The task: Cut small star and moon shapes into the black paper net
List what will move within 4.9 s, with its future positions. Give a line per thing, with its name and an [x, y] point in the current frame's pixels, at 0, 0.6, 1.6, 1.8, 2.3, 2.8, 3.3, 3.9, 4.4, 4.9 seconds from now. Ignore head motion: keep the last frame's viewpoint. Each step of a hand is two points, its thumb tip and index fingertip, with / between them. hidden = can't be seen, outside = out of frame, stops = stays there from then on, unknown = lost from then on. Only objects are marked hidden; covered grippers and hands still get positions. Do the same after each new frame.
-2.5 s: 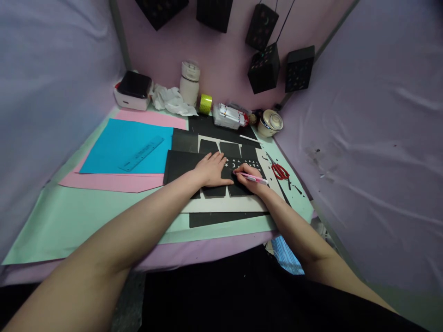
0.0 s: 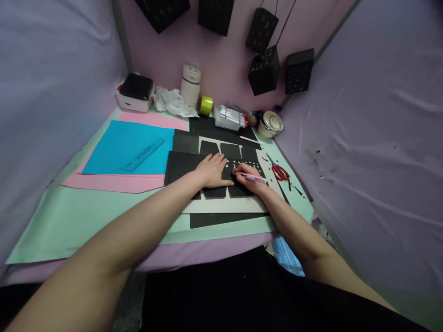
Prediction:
pink craft knife pen: [251, 177] [252, 178] [253, 177] [253, 169] [259, 167] [251, 172] [250, 171] [247, 169] [243, 166] [245, 164]
right hand: [237, 175]/[235, 175] [237, 176]/[236, 176] [238, 174]/[238, 174] [240, 168]/[239, 167] [245, 171]/[243, 168] [241, 179]/[239, 177] [240, 179]/[237, 177] [239, 178]/[236, 176] [234, 174]/[236, 174] [233, 171]/[237, 174]

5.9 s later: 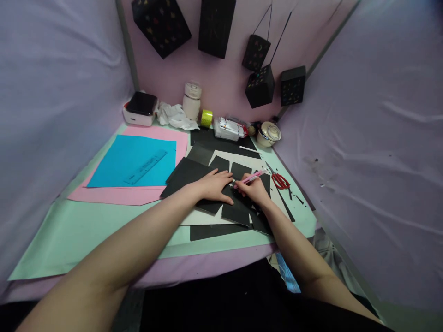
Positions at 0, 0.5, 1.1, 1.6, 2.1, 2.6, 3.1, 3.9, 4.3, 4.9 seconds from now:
black paper box net: [224, 189] [224, 189] [224, 189] [224, 189] [224, 189] [224, 189] [224, 187] [221, 185] [217, 181] [217, 181]
pink craft knife pen: [252, 177] [245, 175] [246, 174] [240, 170] [243, 171] [257, 188] [244, 192] [271, 184] [252, 194] [252, 194]
left hand: [234, 205]/[235, 180] [234, 204]/[237, 178] [234, 204]/[236, 179] [234, 205]/[238, 178] [234, 205]/[236, 178] [239, 202]/[236, 181] [239, 203]/[235, 181] [237, 193]/[234, 177] [253, 225]/[252, 209] [184, 168]/[171, 158]
right hand: [235, 181]/[241, 186] [234, 180]/[238, 183] [234, 181]/[239, 184] [230, 182]/[235, 185] [233, 182]/[240, 183] [245, 185]/[243, 181] [237, 188]/[237, 189] [268, 177]/[269, 175] [250, 187]/[249, 178] [251, 188]/[251, 183]

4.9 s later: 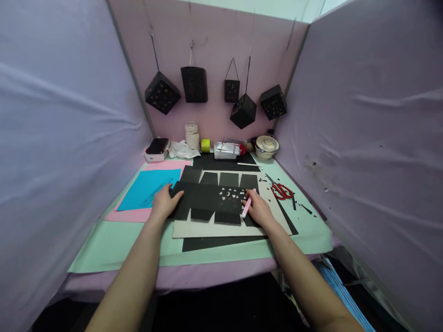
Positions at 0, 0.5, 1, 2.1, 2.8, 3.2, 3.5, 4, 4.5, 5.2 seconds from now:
black paper box net: [214, 197] [213, 186] [203, 167] [199, 177] [192, 179] [188, 183] [201, 177] [214, 182] stops
pink craft knife pen: [246, 207] [257, 199] [259, 197] [262, 196] [257, 198] [261, 197] [265, 195] [280, 206] stops
left hand: [182, 190]/[173, 183] [177, 185]/[163, 169] [164, 182]/[149, 168] [164, 184]/[157, 172] [145, 189]/[141, 173] [135, 191]/[135, 177] [150, 183]/[148, 174] [168, 184]/[162, 176] stops
right hand: [245, 201]/[244, 196] [252, 194]/[257, 188] [254, 192]/[259, 190] [254, 190]/[256, 189] [248, 192]/[250, 192] unknown

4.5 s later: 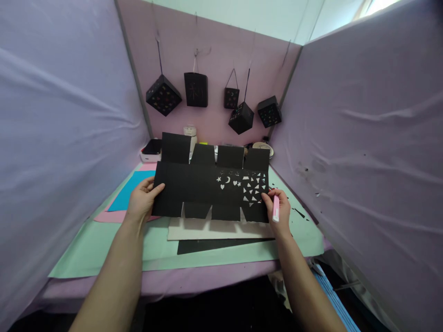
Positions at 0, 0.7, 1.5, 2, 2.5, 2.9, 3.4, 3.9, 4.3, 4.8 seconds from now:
black paper box net: [213, 184] [212, 186] [210, 206] [213, 207] stops
pink craft knife pen: [276, 208] [275, 210] [266, 205] [256, 187] [240, 181] [238, 185] [235, 187] stops
left hand: [166, 183]/[160, 177] [167, 184]/[161, 178] [168, 212]/[156, 191] [229, 206]/[226, 193] stops
right hand: [263, 194]/[269, 197] [263, 195]/[269, 198] [252, 200]/[259, 200] [243, 182]/[237, 187] [229, 187]/[229, 187] [228, 189]/[231, 193] stops

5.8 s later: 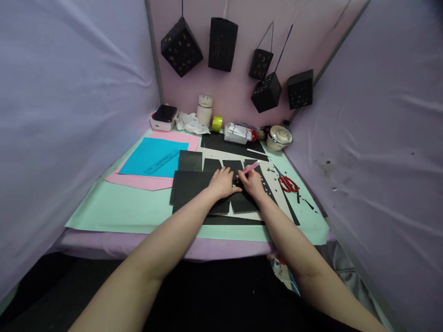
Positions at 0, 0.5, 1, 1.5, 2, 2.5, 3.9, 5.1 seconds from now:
pink craft knife pen: [249, 168] [255, 167] [260, 171] [267, 180] [260, 186] [269, 181] [274, 176] [260, 180]
left hand: [239, 186]/[236, 174] [241, 187]/[231, 166] [233, 169]/[229, 162] [234, 163]/[231, 159] unknown
right hand: [238, 171]/[241, 176] [243, 169]/[245, 174] [249, 164]/[246, 161] [260, 170]/[258, 164] [254, 175]/[250, 171] [264, 171]/[263, 166] [255, 173]/[255, 175] [249, 181]/[249, 183]

